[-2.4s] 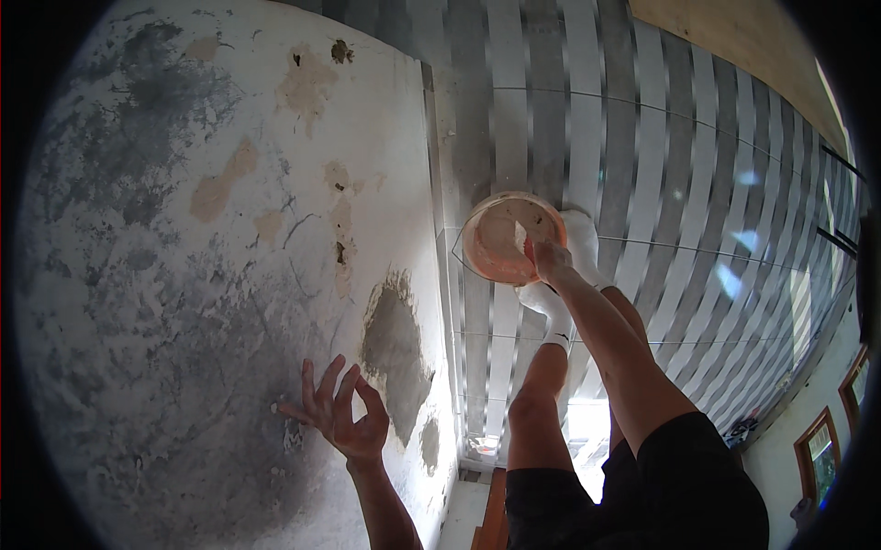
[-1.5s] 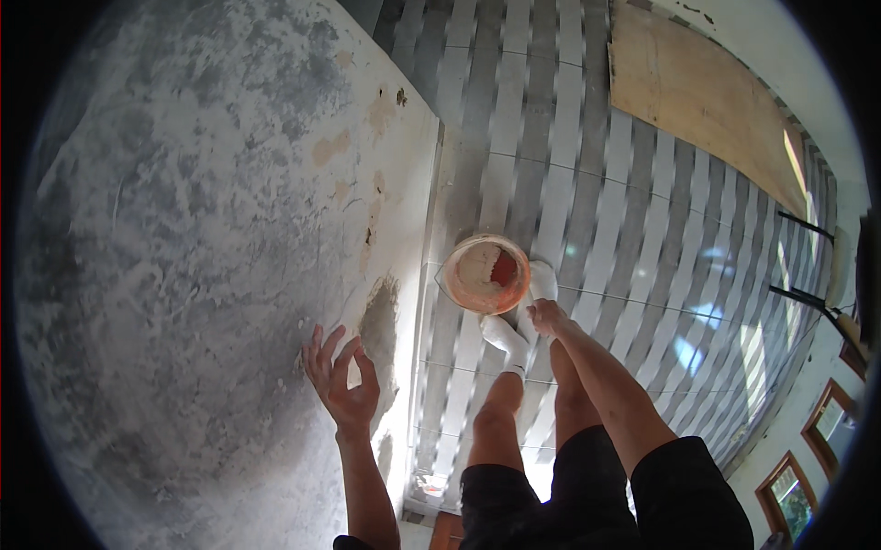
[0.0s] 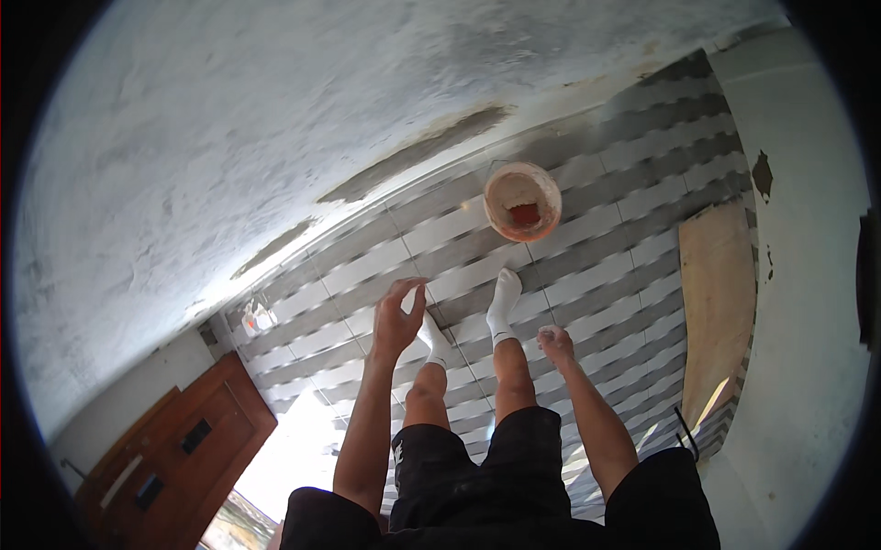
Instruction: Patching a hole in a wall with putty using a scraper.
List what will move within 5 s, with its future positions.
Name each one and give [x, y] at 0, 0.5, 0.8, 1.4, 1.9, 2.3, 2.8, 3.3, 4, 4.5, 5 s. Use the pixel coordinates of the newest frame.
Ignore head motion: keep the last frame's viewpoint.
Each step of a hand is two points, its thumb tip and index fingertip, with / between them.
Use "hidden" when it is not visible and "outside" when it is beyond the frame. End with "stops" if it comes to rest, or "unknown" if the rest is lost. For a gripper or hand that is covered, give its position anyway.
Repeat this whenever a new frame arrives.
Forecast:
orange plastic putty bucket: [523, 202] [523, 202] [523, 202] [527, 202] [502, 225] [480, 241] [443, 269] [329, 347] [257, 356] [236, 359] [247, 341]
red plastic scraper: [523, 214] [523, 214] [523, 214] [523, 214] [523, 214] [523, 214] [523, 214] [394, 314] [294, 310] [294, 314] [290, 304]
left hand: [425, 290]/[427, 281] [399, 345]/[401, 337] [388, 352]/[389, 343] [418, 330]/[418, 324] [422, 309]/[422, 303] [449, 275]/[438, 266] [427, 294]/[422, 291] [344, 372]/[344, 371] [275, 379]/[278, 379] [249, 374]/[252, 372] [257, 354]/[258, 351]
right hand: [541, 333]/[542, 330] [503, 321]/[507, 322] [490, 300]/[493, 303] [508, 241]/[518, 221] [483, 251]/[487, 243] [513, 253]/[527, 250] [489, 270]/[496, 266] [380, 345]/[368, 335] [253, 332]/[255, 327] [255, 334]/[253, 332] [258, 327]/[255, 324]

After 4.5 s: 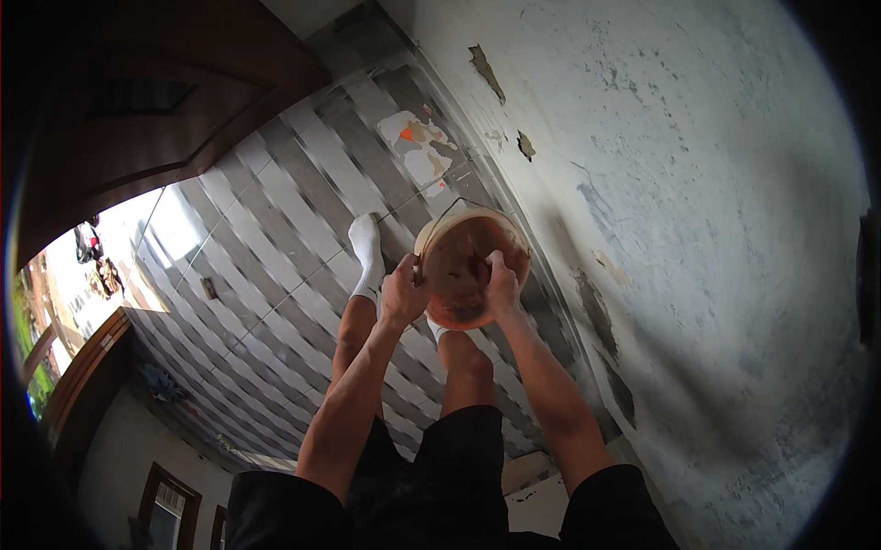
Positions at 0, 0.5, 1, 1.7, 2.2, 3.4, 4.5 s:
orange plastic putty bucket: [469, 268] [448, 216] [448, 192] [434, 192] stops
red plastic scraper: [480, 268] [465, 224] [465, 206] [470, 213] [466, 213] [482, 149] [571, 133]
left hand: [426, 276]/[418, 265] [416, 225]/[412, 214] [421, 195]/[420, 183] [406, 206]/[400, 195] [411, 246]/[409, 241] [481, 170]/[479, 167] [553, 172]/[532, 135]
right hand: [491, 270]/[491, 260] [462, 221]/[467, 217] [460, 203]/[464, 202] [473, 212]/[475, 207] [476, 210]/[475, 208] [525, 213]/[526, 206] [509, 294]/[507, 288]

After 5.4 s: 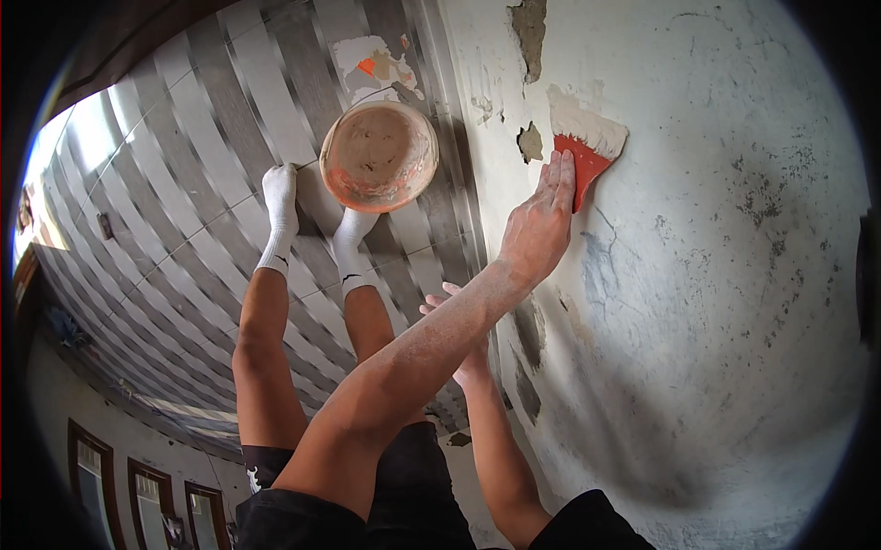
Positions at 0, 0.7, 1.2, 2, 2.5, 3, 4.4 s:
red plastic scraper: [585, 148] [555, 130] [560, 121] [587, 144] [580, 136] [588, 119] [585, 167]
left hand: [558, 200]/[559, 148] [541, 190]/[529, 135] [549, 183]/[537, 127] [561, 200]/[561, 147] [577, 198]/[553, 146] [571, 201]/[592, 170] [697, 277]/[759, 235]
right hand: [450, 308]/[446, 288] [453, 308]/[451, 289] [447, 309]/[445, 289] [499, 279]/[513, 266] [528, 190]/[555, 172] [551, 168]/[554, 158] [561, 190]/[559, 190]

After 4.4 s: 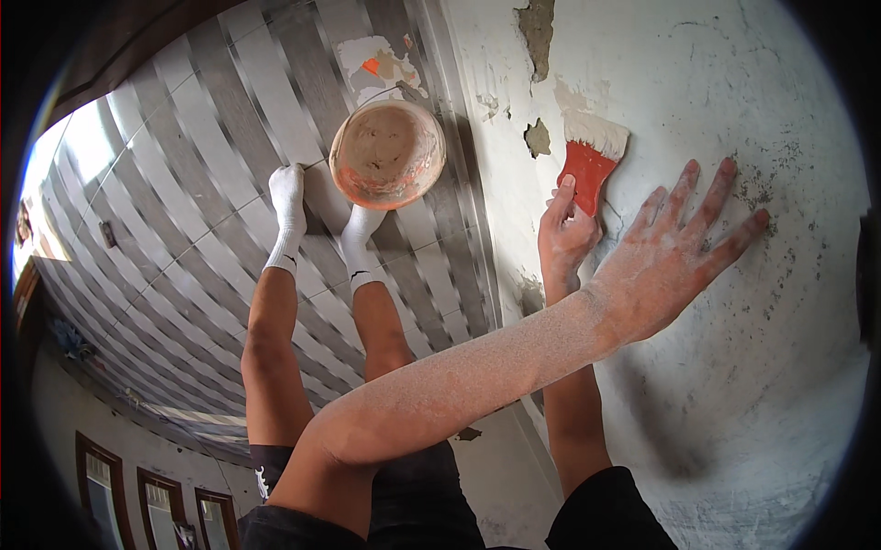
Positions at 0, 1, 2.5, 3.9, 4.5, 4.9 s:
red plastic scraper: [591, 158] [582, 122] [590, 156] [603, 142] [600, 186] [600, 178]
left hand: [702, 260]/[758, 219] [690, 279]/[733, 200] [696, 276]/[718, 197] outside [682, 20]/outside [657, 12]/outside
right hand: [568, 180]/[566, 181] [562, 151]/[559, 165] [571, 180]/[570, 184] [580, 169]/[573, 182] [577, 202]/[571, 212] [579, 193]/[575, 198]

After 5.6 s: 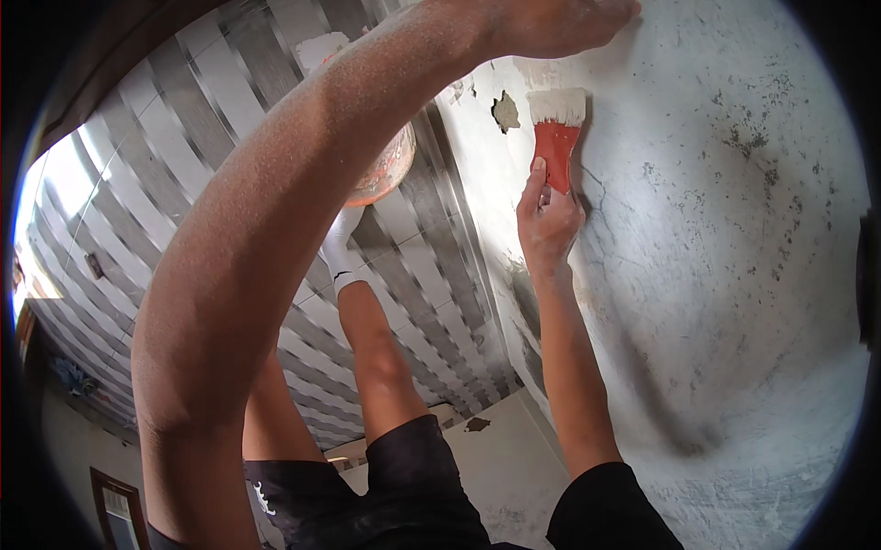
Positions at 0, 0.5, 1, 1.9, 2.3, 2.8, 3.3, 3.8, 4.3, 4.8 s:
orange plastic putty bucket: [385, 168] [385, 168] [385, 168] [385, 168] [385, 168] [385, 168] [360, 149] stops
red plastic scraper: [556, 135] [560, 132] [538, 90] [528, 78] [551, 67] [550, 86] [426, 161] [385, 165] [356, 147] [353, 155]
left hand: outside outside outside [346, 110]/[361, 91] [347, 109]/[358, 92] [340, 114]/[346, 104] [300, 159]/[281, 146] [315, 160]/[305, 160] [308, 168]/[301, 164] [311, 168]/[306, 161]
right hand: [536, 164]/[537, 163] [541, 157]/[544, 151] [534, 130]/[540, 143] [523, 114]/[531, 133] [536, 106]/[545, 110] [533, 119]/[541, 122] [436, 182]/[432, 203] [384, 175]/[389, 162] [365, 162]/[374, 155] [361, 169]/[370, 163]

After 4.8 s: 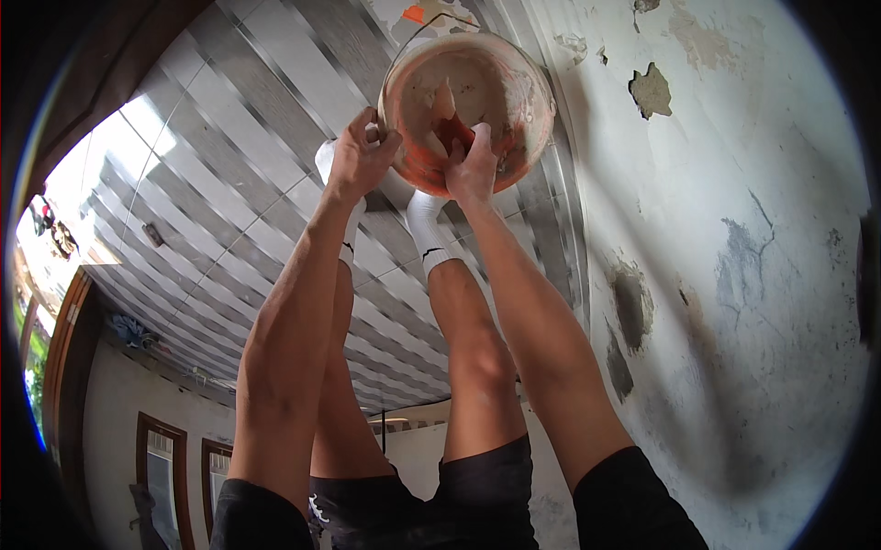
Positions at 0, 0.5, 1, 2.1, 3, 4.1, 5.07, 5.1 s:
orange plastic putty bucket: [465, 115] [463, 116] [440, 102] [426, 100] stops
red plastic scraper: [450, 122] [457, 137] [588, 140] [589, 181] [635, 111] [646, 92] [669, 115] [660, 113]
left hand: [397, 137]/[391, 129] [397, 133]/[390, 128] [383, 124]/[372, 120] [521, 173]/[531, 166] [450, 184]/[459, 173] [426, 130]/[442, 120] [841, 270]/[825, 122] [835, 259]/[794, 98]
right hand: [460, 140]/[471, 133] [468, 153]/[476, 146] [591, 182]/[580, 172] [579, 209]/[524, 214] [649, 142]/[651, 153] [671, 129]/[680, 139] [684, 142]/[686, 150] [676, 139]/[678, 146]

